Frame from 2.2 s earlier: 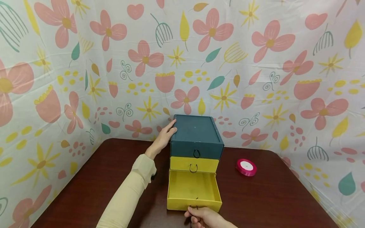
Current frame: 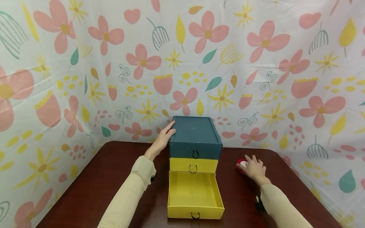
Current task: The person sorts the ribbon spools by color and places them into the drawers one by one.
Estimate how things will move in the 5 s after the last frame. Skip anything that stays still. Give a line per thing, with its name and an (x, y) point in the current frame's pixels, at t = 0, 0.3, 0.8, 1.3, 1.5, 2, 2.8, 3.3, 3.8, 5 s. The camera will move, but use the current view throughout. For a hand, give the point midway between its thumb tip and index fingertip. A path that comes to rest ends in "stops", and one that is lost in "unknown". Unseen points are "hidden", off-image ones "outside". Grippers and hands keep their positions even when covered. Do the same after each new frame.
pink ribbon spool: (246, 165) (245, 166) (244, 166) (238, 169) (234, 170) (229, 170) (225, 173) (213, 179) (199, 183) (186, 188)
right hand: (248, 159) (246, 163) (246, 165) (241, 167) (237, 169) (232, 168) (228, 171) (214, 179) (201, 185) (201, 219)

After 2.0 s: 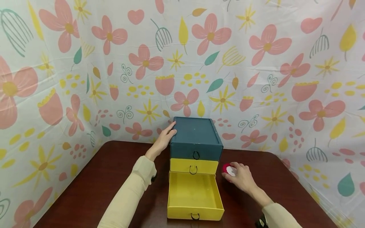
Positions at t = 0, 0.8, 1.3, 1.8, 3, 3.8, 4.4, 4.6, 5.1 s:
pink ribbon spool: (230, 171) (227, 174) (216, 180) (202, 184) (191, 188) stops
right hand: (232, 169) (228, 173) (215, 180) (201, 186) (201, 220) (196, 218) (195, 217) (195, 215) (195, 208)

